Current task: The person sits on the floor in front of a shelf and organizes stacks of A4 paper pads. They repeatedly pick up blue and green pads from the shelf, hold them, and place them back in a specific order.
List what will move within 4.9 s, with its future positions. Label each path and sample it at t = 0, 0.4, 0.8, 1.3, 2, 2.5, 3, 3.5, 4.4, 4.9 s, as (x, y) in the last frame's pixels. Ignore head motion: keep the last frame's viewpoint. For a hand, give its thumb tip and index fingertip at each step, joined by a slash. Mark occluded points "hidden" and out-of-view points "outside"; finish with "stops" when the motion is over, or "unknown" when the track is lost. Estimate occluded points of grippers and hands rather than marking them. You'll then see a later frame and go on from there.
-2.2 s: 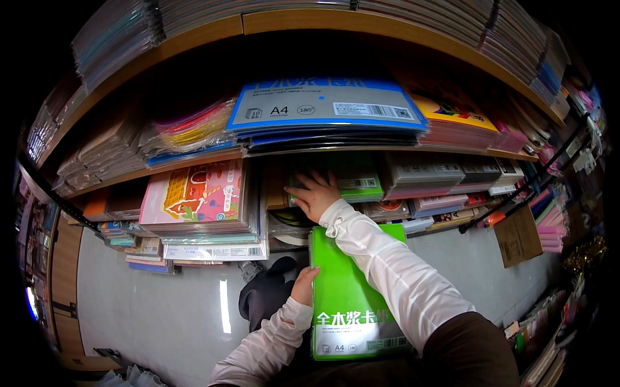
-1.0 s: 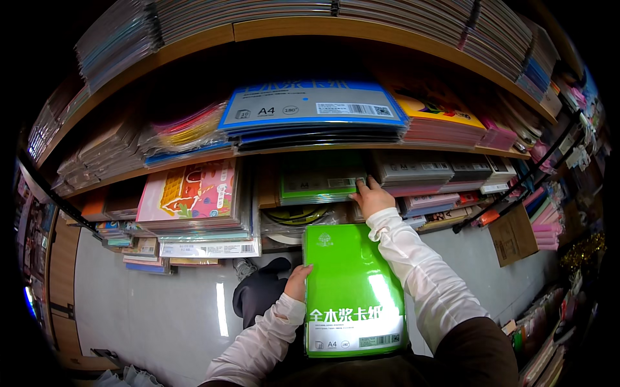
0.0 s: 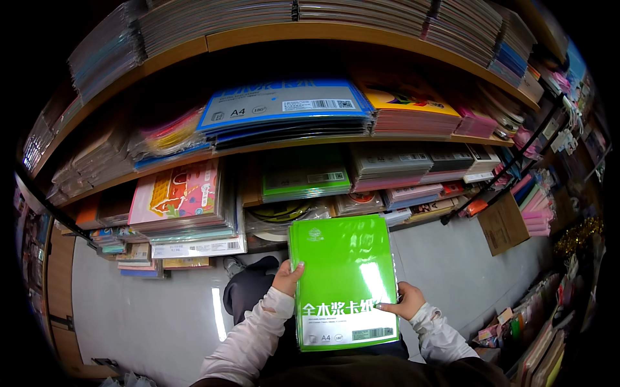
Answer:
green A4 paper pad: (345, 281) (354, 280) (359, 271) (315, 206) (307, 189) (304, 174) (303, 174) (300, 175) (305, 171) (305, 171)
green A4 paper pad: hidden (305, 297) (307, 297) (342, 294) (341, 281) (339, 282) (337, 280) (338, 282) (351, 278) (347, 253)
stack of green A4 paper pads: (343, 283) (338, 288) (334, 290) (342, 292) (341, 283) (339, 283) (337, 282) (339, 284) (345, 286) (345, 302)
left hand: (302, 264)/(305, 261) (303, 263)/(304, 260) (294, 261)/(302, 259) (287, 260)/(298, 254) (293, 261)/(300, 260) (294, 260)/(301, 259) (295, 261)/(302, 259) (292, 261)/(300, 258) (306, 266)/(306, 261) (289, 258)/(303, 257)
right hand: (381, 306)/(393, 296) (394, 297)/(406, 293) (412, 307)/(412, 271) (364, 231)/(361, 201) (325, 235)/(317, 209) (316, 200)/(309, 179) (304, 195)/(306, 171) (316, 203)/(316, 183) (391, 300)/(403, 293) (401, 285)/(399, 250)

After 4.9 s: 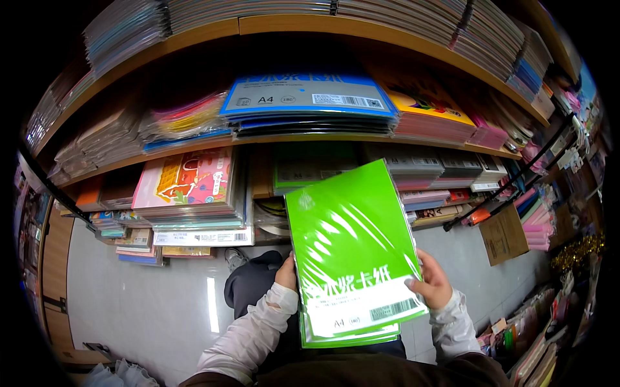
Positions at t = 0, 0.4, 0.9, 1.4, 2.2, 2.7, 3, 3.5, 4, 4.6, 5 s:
green A4 paper pad: (355, 252) (317, 194) (318, 190) (316, 176) (313, 170) (313, 169) (313, 168) (313, 171) (314, 171) (314, 166) (314, 166)
green A4 paper pad: (351, 338) (345, 287) (345, 285) (343, 281) (343, 280) (343, 279) (342, 279) (341, 281) (341, 281) (343, 281) (352, 280)
stack of green A4 paper pads: (347, 300) (345, 286) (345, 285) (343, 282) (343, 281) (343, 280) (342, 280) (341, 282) (341, 283) (343, 283) (346, 285)
left hand: (293, 253)/(308, 253) (295, 254)/(305, 251) (299, 256)/(306, 255) (299, 257)/(305, 254) (301, 256)/(307, 254) (301, 256)/(306, 253) (301, 256)/(307, 253) (299, 256)/(306, 255) (299, 257)/(306, 256) (299, 258)/(308, 256) (307, 260)/(311, 256)
right hand: (407, 286)/(406, 251) (361, 210)/(357, 186) (341, 230)/(341, 197) (316, 209)/(309, 180) (306, 191)/(308, 162) (307, 190)/(302, 164) (306, 189)/(300, 164) (307, 188)/(300, 164) (305, 189)/(300, 165) (364, 241)/(369, 215) (386, 302)/(397, 291)

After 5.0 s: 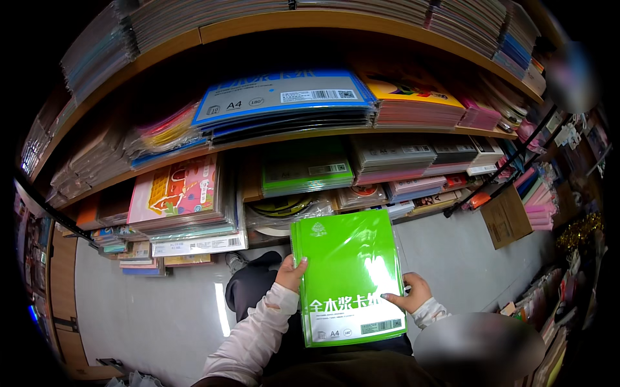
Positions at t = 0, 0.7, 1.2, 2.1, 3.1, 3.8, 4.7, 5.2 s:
green A4 paper pad: (351, 277) (351, 257) (303, 226) (301, 185) (303, 168) stops
stack of green A4 paper pads: (346, 282) (340, 296) (351, 313) (346, 280) stops
right hand: (387, 296)/(398, 285) (406, 294)/(400, 259) (351, 259)/(340, 227) (326, 219)/(330, 188) (308, 187)/(301, 165) (309, 185)/(303, 164) (350, 278)/(359, 275) outside

